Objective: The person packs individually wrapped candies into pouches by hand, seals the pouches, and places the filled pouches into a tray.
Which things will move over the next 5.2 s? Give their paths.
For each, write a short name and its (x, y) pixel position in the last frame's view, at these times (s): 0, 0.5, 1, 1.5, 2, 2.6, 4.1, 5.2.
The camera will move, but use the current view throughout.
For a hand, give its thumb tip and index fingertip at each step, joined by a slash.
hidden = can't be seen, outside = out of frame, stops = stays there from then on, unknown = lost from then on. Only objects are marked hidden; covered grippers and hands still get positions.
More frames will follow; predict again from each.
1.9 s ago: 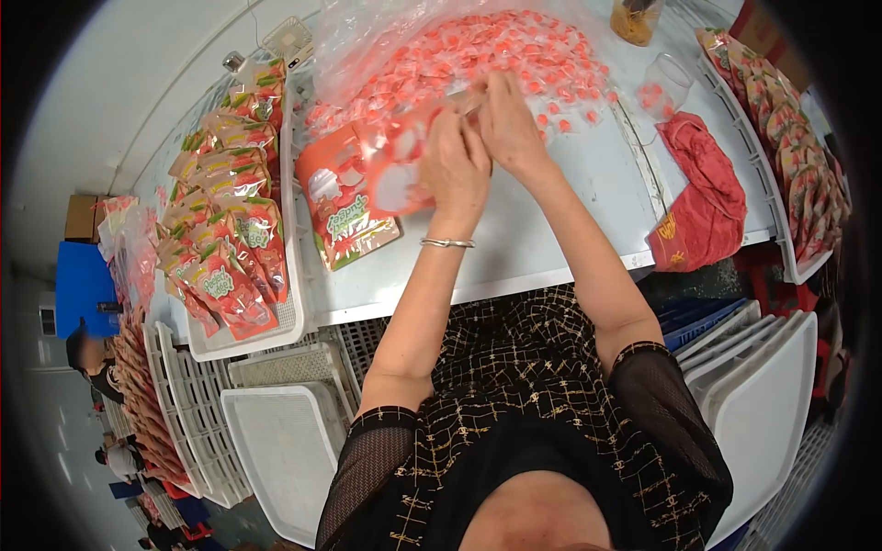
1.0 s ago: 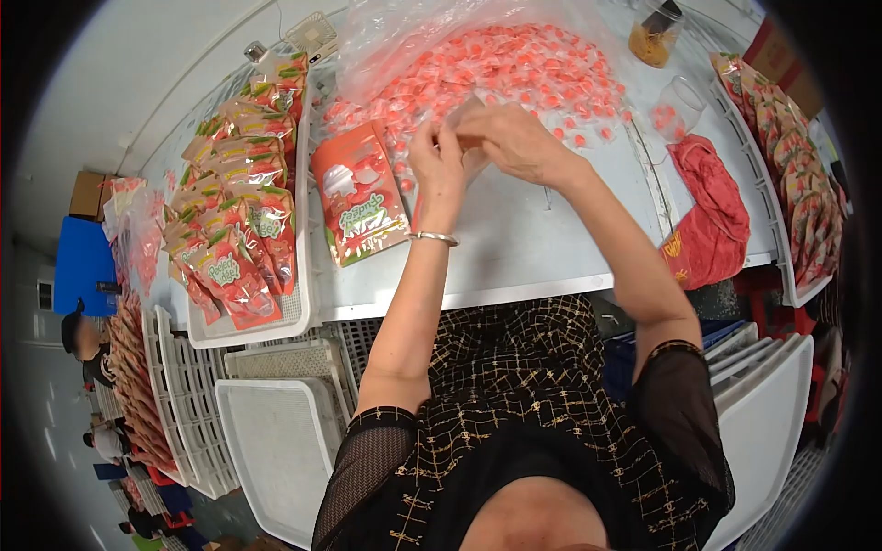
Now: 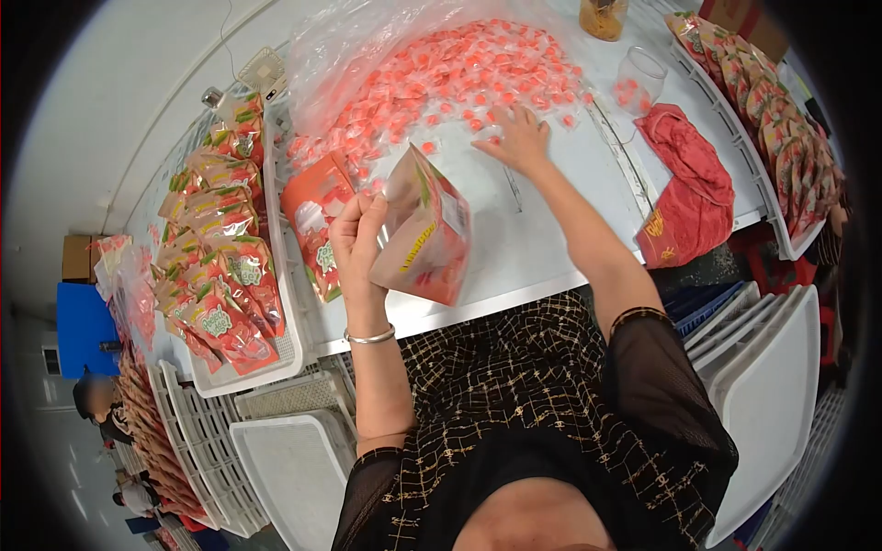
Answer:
red fudge pouch: (425, 231) (402, 248) (374, 265) (383, 257) (380, 262) (423, 191) (383, 266) (374, 270)
handful of wrapped red candies: (513, 131) (500, 168) (511, 180) (511, 180) (511, 180) (475, 113) hidden hidden
handful of wrapped red candies: hidden hidden hidden hidden hidden hidden (439, 117) (492, 175)
left hand: (376, 198)/(366, 230) (356, 219)/(352, 252) (318, 242)/(321, 273) (325, 236)/(330, 260) (324, 241)/(329, 267) (396, 173)/(394, 197) (337, 243)/(337, 275) (323, 250)/(326, 280)
right hand: (481, 138)/(497, 110) (493, 178)/(500, 158) (465, 119)/(468, 111) (526, 149)/(525, 141) (525, 150)/(519, 135) (471, 49)/(463, 70) (415, 138)/(424, 111) (470, 203)/(462, 167)

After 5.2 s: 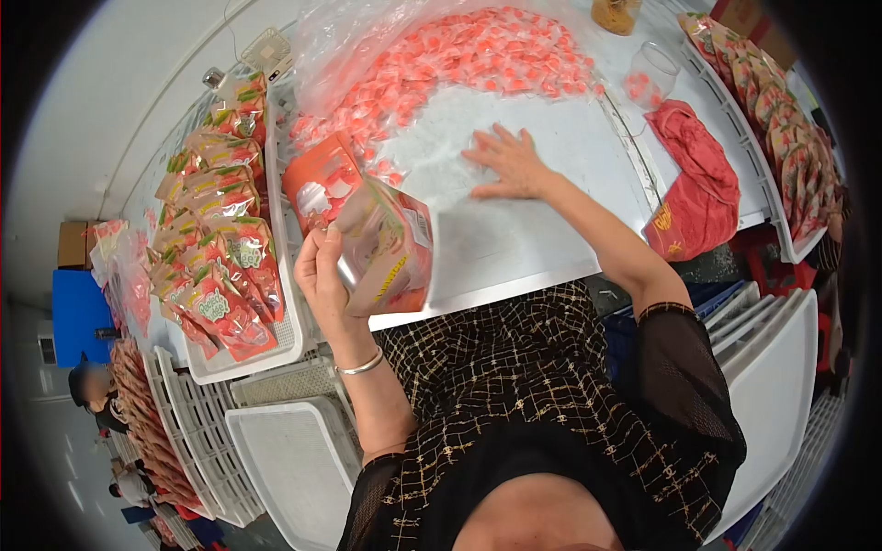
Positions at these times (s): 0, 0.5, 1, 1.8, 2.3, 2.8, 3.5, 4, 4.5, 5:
red fudge pouch: (386, 251) (426, 172) (447, 155) (437, 205) (417, 203) (422, 223) (350, 271) (166, 341) (228, 314) (223, 311)
handful of wrapped red candies: (503, 160) (500, 103) hidden hidden hidden hidden hidden hidden hidden hidden
left hand: (332, 228)/(334, 260) (387, 152)/(392, 173) (404, 120)/(412, 140) (379, 146)/(405, 154) (388, 189)/(376, 167) (385, 202)/(385, 194) (285, 277)/(290, 264) (199, 350)/(150, 390) (218, 311)/(177, 329) (207, 322)/(196, 321)
right hand: (480, 187)/(473, 151) (501, 54)/(479, 59) (431, 90)/(419, 86) (442, 201)/(436, 185) (421, 166)/(415, 145) (410, 188)/(420, 181) (341, 232)/(341, 227) (150, 320)/(147, 315) (222, 341)/(205, 322) (462, 85)/(476, 59)

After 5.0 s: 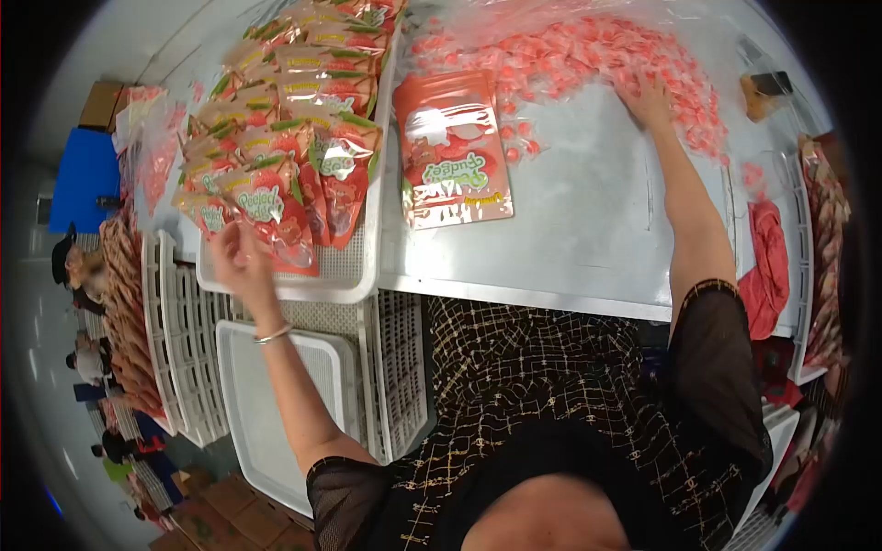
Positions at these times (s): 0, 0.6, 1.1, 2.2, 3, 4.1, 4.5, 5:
red fudge pouch: (453, 149) (460, 145) (477, 159) (469, 225) (503, 223) (581, 212) (596, 175) (639, 167)
handful of wrapped red candies: hidden hidden (649, 171) (649, 171) (660, 195) (662, 194) (714, 174) hidden
left hand: (252, 227)/(236, 221) (489, 188)/(477, 189) (521, 162)/(513, 154) (482, 205)/(477, 230) (520, 193)/(509, 224) (613, 181)/(601, 205) (651, 151)/(634, 164) (654, 160)/(645, 170)
right hand: (617, 90)/(637, 73) (571, 178)/(569, 152) (537, 206)/(539, 183) (696, 141)/(686, 128) (668, 191)/(675, 173) (641, 173)/(644, 174) (675, 143)/(670, 130) (703, 131)/(698, 133)

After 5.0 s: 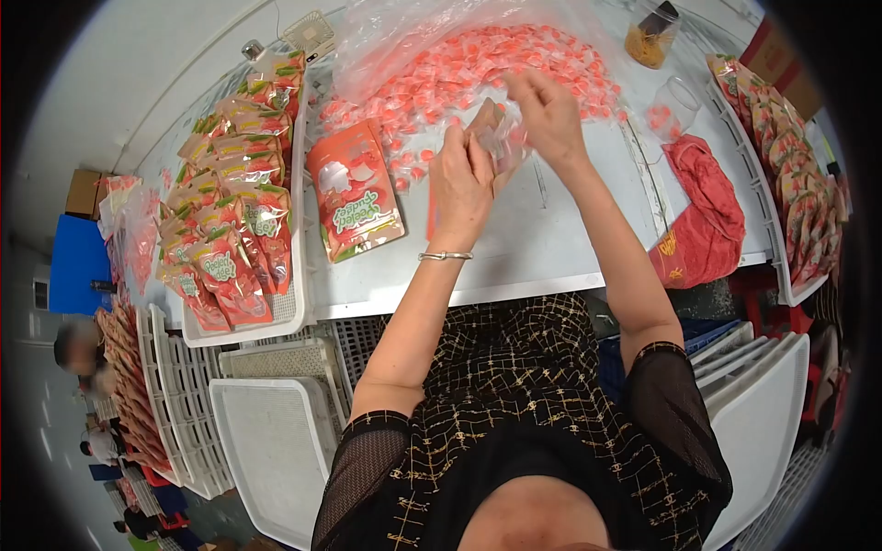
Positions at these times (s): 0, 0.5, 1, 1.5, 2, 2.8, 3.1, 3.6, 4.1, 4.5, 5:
red fudge pouch: (489, 152) (462, 167) (478, 163) (480, 193) (336, 259) (353, 251) (365, 250) (431, 193) (439, 172) (441, 150) (403, 208)
handful of wrapped red candies: hidden hidden hidden (383, 176) (404, 173) (465, 199) (459, 192) (507, 132) hidden hidden hidden
left hand: (472, 138)/(469, 150) (444, 136)/(445, 157) (460, 148)/(457, 165) (453, 183)/(456, 190) (273, 249)/(283, 272) (285, 234)/(291, 257) (299, 230)/(304, 255) (396, 164)/(397, 184) (448, 145)/(444, 157) (402, 100)/(405, 114) (344, 183)/(345, 200)
right hand: (506, 90)/(509, 94) (475, 181)/(463, 153) (484, 161)/(459, 136) (494, 244)/(472, 212) (401, 181)/(391, 164) (495, 174)/(495, 150) (437, 214)/(431, 185) (513, 90)/(504, 105) (467, 182)/(456, 171) (435, 129)/(418, 107) (412, 116)/(414, 104)

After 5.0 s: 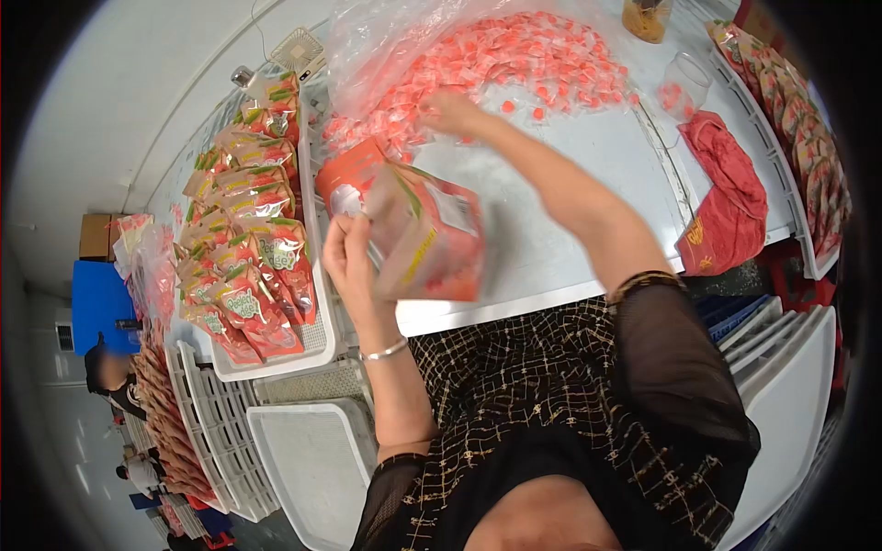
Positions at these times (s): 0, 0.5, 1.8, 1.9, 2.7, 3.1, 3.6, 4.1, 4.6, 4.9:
red fudge pouch: (425, 237) (403, 255) (416, 262) (432, 238) (485, 169) (465, 197) (453, 220) (435, 249) (444, 260) (444, 276)
handful of wrapped red candies: (433, 121) (513, 171) (504, 173) (523, 144) hidden hidden hidden hidden hidden hidden
left hand: (357, 218)/(361, 236) (340, 243)/(346, 264) (349, 243)/(356, 271) (379, 212)/(387, 232) (439, 137)/(446, 153) (399, 131)/(416, 145) (423, 175)/(446, 187) (401, 226)/(425, 224) (429, 236)/(429, 220) (425, 240)/(426, 226)
right hand: (418, 127)/(418, 113) (510, 124)/(500, 108) (482, 184)/(486, 173) (500, 144)/(505, 143) (475, 80)/(466, 87) (493, 198)/(488, 180) (493, 230)/(485, 201) (485, 208)/(483, 194) (473, 217)/(469, 209) (444, 232)/(454, 216)

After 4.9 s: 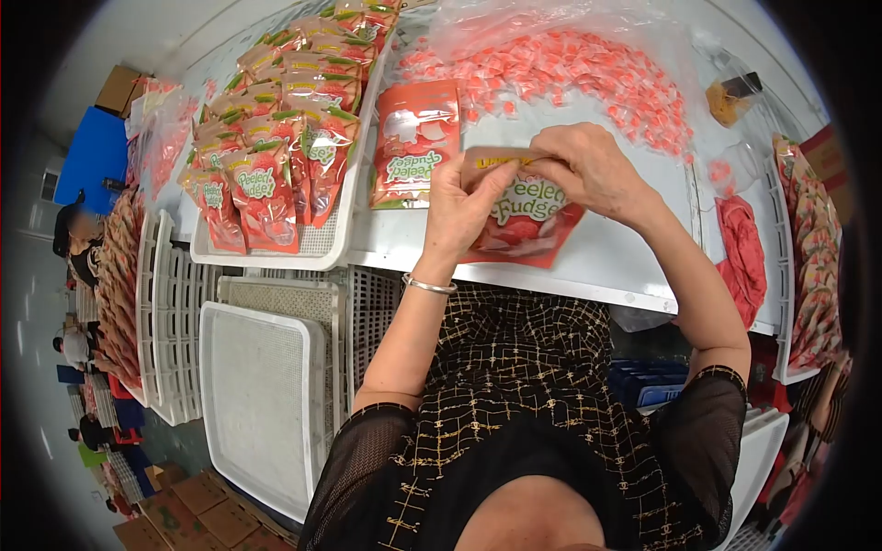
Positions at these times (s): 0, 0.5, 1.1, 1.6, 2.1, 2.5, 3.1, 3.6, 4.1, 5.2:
red fudge pouch: (521, 207) (494, 208) (261, 206) (279, 177) (292, 193) stops
red fudge pouch: (416, 143) (416, 143) (416, 143) (416, 143) (416, 143) (425, 140) (433, 173) (477, 160) (493, 167) (468, 198)
left hand: (512, 171)/(514, 161) (459, 165)/(470, 162) (211, 199)/(208, 180) (324, 188)/(274, 163) (368, 186)/(359, 165) (423, 200)/(428, 186) (462, 174)/(456, 183) (488, 181)/(476, 190) (465, 179)/(456, 187) (466, 170)/(445, 190)
right hand: (532, 171)/(542, 164) (502, 175)/(509, 167) (278, 135)/(275, 127) (368, 126)/(369, 90) (638, 121)/(664, 113) (591, 127)/(614, 111) (486, 179)/(479, 168) (515, 171)/(506, 163) (500, 199)/(498, 195) (550, 175)/(556, 157)

